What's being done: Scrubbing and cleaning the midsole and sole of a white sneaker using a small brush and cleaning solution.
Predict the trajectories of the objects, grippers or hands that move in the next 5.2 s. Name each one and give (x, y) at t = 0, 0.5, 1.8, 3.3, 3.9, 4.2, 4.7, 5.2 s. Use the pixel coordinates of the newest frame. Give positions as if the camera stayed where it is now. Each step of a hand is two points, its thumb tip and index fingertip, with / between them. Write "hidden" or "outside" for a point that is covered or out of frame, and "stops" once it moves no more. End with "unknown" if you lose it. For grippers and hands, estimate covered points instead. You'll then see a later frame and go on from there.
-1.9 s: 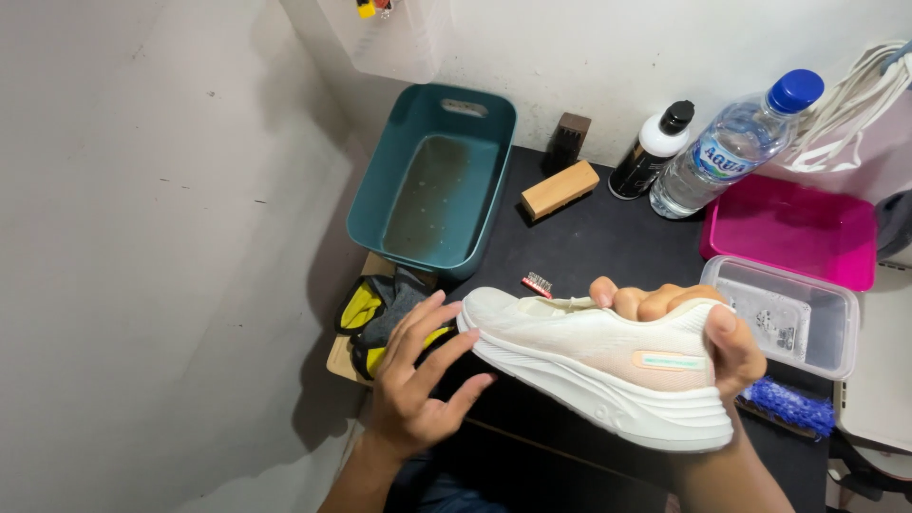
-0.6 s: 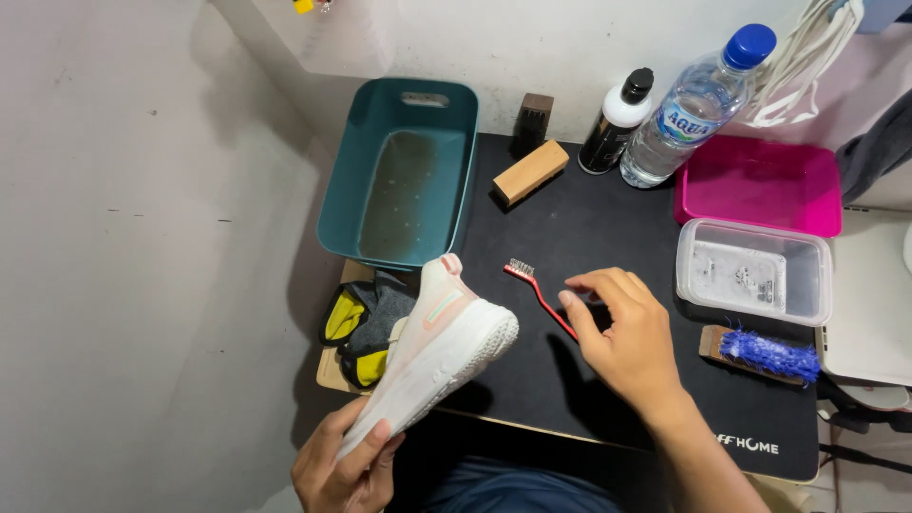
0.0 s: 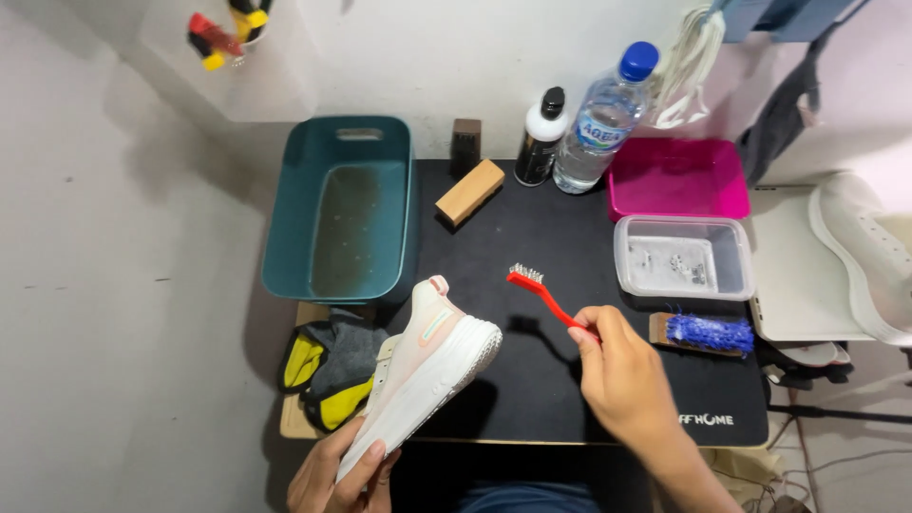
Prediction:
white sneaker with peach heel accent: (413, 385) (481, 358) (519, 333) (508, 343) (483, 345) (482, 344) (488, 343) (475, 348)
small red-handled brush: (570, 322) (744, 248) (771, 251) (814, 266) (774, 272) (803, 292) (795, 306) (817, 329)
left hand: (398, 449)/(375, 438) (451, 444)/(462, 394) (494, 374)/(496, 356) (492, 383)/(474, 344) (466, 381)/(452, 341) (465, 381)/(449, 340) (469, 380)/(455, 340) (445, 384)/(448, 355)
right hand: (582, 333)/(582, 332) (714, 259)/(734, 259) (732, 268)/(742, 270) (763, 282)/(749, 270) (764, 277)/(759, 274) (794, 301)/(790, 298) (769, 313)/(764, 307) (771, 336)/(775, 315)

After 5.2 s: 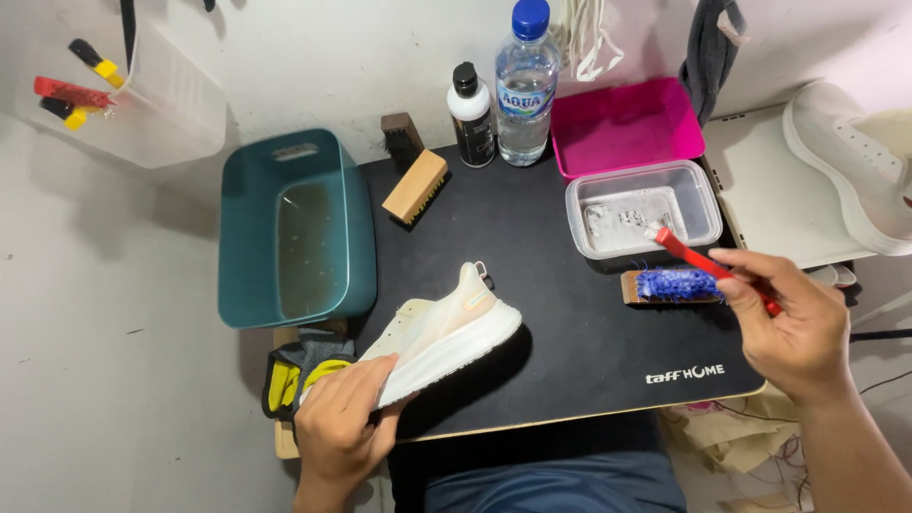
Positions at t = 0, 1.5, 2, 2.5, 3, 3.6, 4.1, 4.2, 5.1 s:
white sneaker with peach heel accent: (422, 348) (419, 399) (417, 389) (422, 376) (426, 371) (428, 367) (429, 364) (427, 362) (425, 372)
small red-handled brush: (720, 274) (555, 360) (571, 346) (572, 350) (585, 345) (593, 341) (599, 337) (584, 347) (593, 339)
left hand: (397, 389)/(392, 360) (402, 443)/(420, 379) (423, 420)/(425, 367) (428, 412)/(432, 353) (432, 406)/(432, 353) (434, 405)/(431, 353) (437, 403)/(432, 349) (435, 404)/(432, 350) (431, 415)/(428, 365)
right hand: (723, 280)/(724, 257) (531, 336)/(566, 366) (541, 324)/(575, 360) (542, 330)/(576, 368) (556, 321)/(582, 362) (565, 317)/(590, 360) (582, 310)/(601, 353) (567, 317)/(590, 362) (560, 315)/(584, 357)

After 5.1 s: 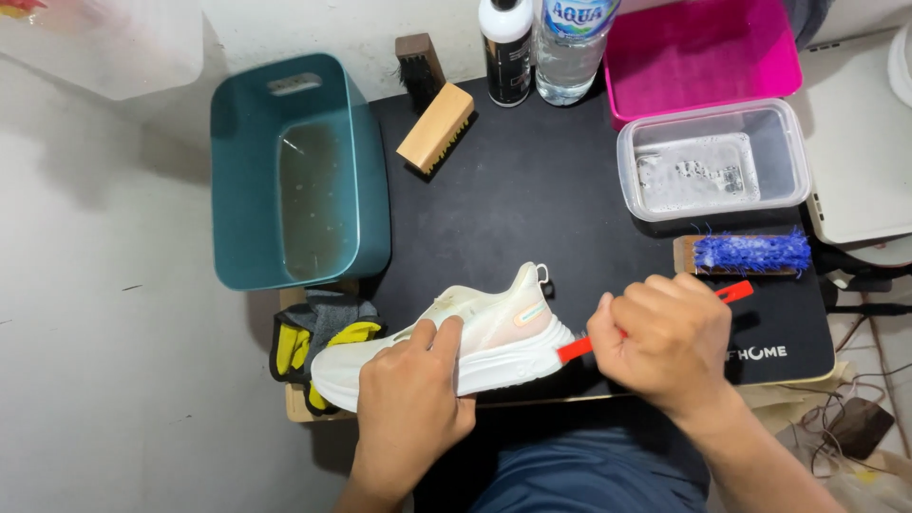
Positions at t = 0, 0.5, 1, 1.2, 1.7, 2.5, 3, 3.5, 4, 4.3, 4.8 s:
small red-handled brush: (654, 322) (613, 340) (651, 315) (604, 345) (594, 368) (605, 370) (652, 339) (634, 350) (658, 327) (653, 330) (643, 333)
left hand: (453, 393)/(451, 339) (451, 390)/(447, 346) (451, 392)/(445, 351) (448, 393)/(445, 358) (444, 396)/(443, 364) (449, 396)/(443, 367) (445, 395)/(441, 367) (449, 392)/(443, 355) (457, 390)/(447, 350) (453, 391)/(448, 349) (449, 391)/(444, 357)
right hand: (613, 291)/(641, 344) (561, 313)/(598, 359) (608, 289)/(637, 338) (554, 316)/(587, 365) (546, 338)/(580, 390) (554, 341)/(593, 394) (615, 307)/(643, 360) (598, 316)/(632, 373) (623, 296)/(657, 347) (615, 298)/(646, 350) (606, 301)/(637, 354)

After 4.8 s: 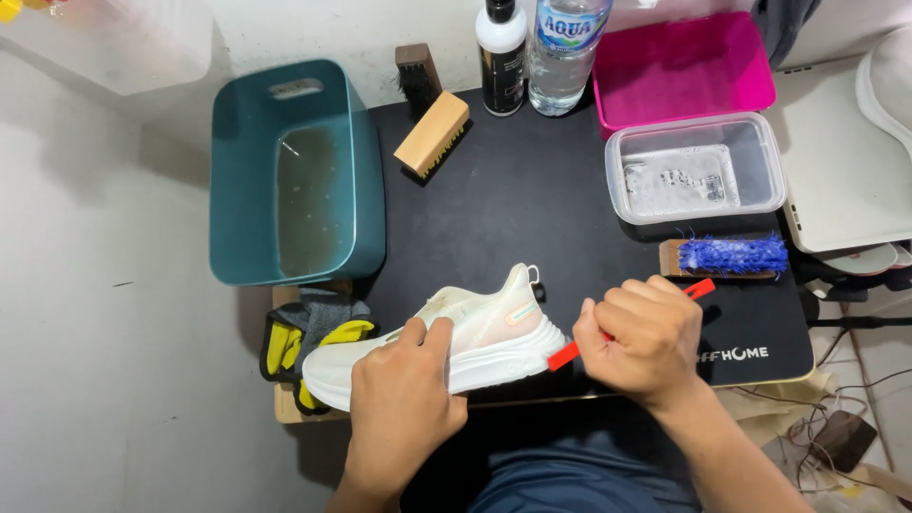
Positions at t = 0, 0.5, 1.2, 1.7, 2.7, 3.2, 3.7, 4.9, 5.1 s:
small red-handled brush: (630, 325) (626, 327) (651, 332) (638, 278) (617, 265) (574, 283) (593, 253) (581, 253) (515, 301)
left hand: (441, 388)/(436, 353) (438, 389)/(435, 357) (445, 404)/(403, 370) stops
right hand: (594, 295)/(624, 345) (596, 295)/(629, 348) (621, 294)/(657, 354) (590, 253)/(615, 304) (564, 247)/(594, 293) (517, 293)/(553, 313) (543, 257)/(581, 282) (531, 261)/(566, 283) (458, 314)/(498, 328)

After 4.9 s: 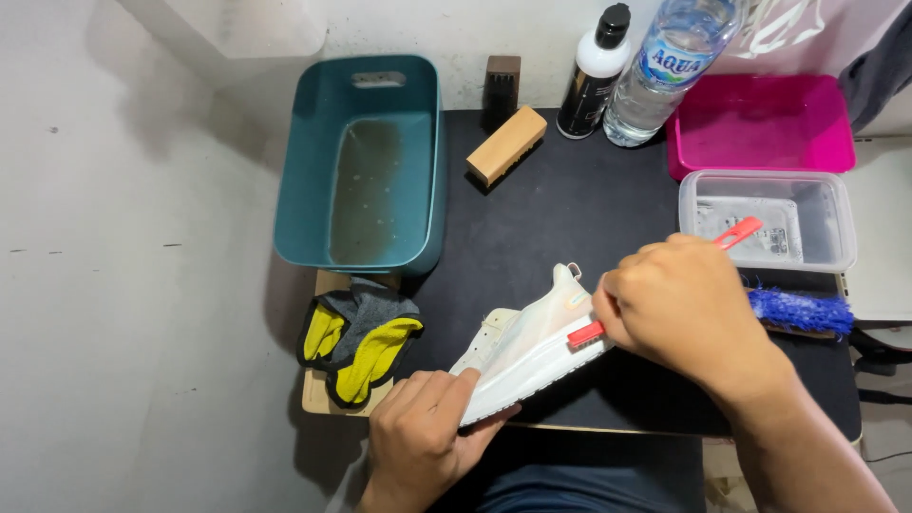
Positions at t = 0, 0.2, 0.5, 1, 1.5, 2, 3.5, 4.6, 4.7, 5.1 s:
white sneaker with peach heel accent: (519, 356) (504, 357) (505, 355) (511, 355) (499, 358) (508, 354) (516, 354) stops
small red-handled brush: (664, 282) (590, 320) (600, 311) (622, 295) (578, 324) (616, 309) (686, 306) (818, 219) (779, 238) (796, 228)
left hand: (516, 405)/(473, 378) (518, 403)/(475, 375) (518, 402)/(472, 372) (515, 402)/(469, 371) (520, 401)/(468, 373) (515, 398)/(464, 370) (522, 400)/(468, 374) (509, 422)/(464, 375) stops
right hand: (608, 283)/(642, 310) (529, 325)/(567, 345) (536, 320)/(571, 334) (565, 292)/(597, 319) (514, 322)/(547, 344) (552, 299)/(583, 327) (610, 284)/(644, 326) (808, 230)/(782, 223) (747, 235)/(760, 236) (784, 220)/(769, 213)

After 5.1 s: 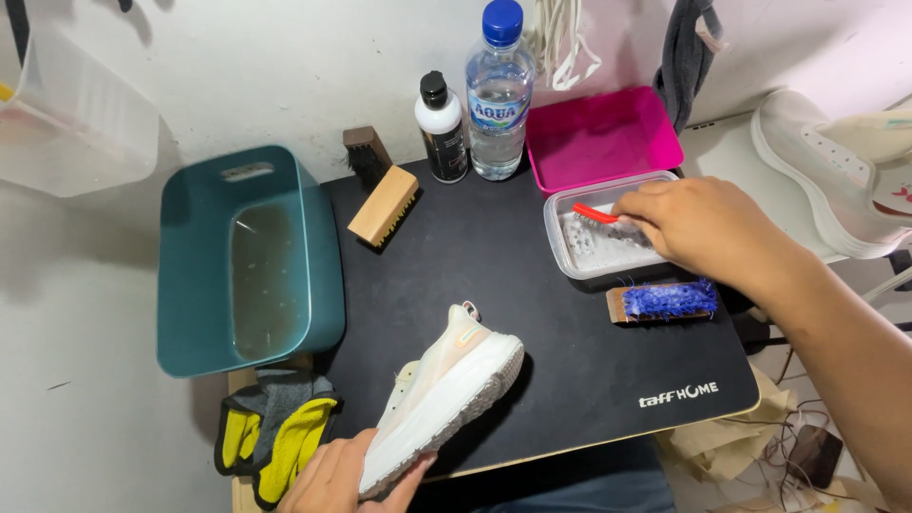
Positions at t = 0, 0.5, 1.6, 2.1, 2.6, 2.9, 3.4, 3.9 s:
white sneaker with peach heel accent: (432, 400) (415, 410) (421, 412) (410, 440) (408, 435) (408, 436) (391, 467) (393, 469)
small red-handled brush: (644, 228) (682, 225) (630, 329) (554, 351) (546, 360) (568, 341) (559, 384) (541, 384)
left hand: (434, 472)/(379, 442) (420, 477)/(361, 448) (436, 474)/(377, 420) (407, 494)/(383, 457) (412, 489)/(380, 453) (408, 494)/(381, 454) outside/(361, 487) outside/(361, 485)
right hand: (631, 224)/(621, 218) (694, 237)/(678, 217) (632, 323)/(619, 326) (502, 349)/(543, 372) (502, 355)/(542, 382) (525, 325)/(562, 362) (514, 368)/(556, 404) (493, 379)/(538, 410)

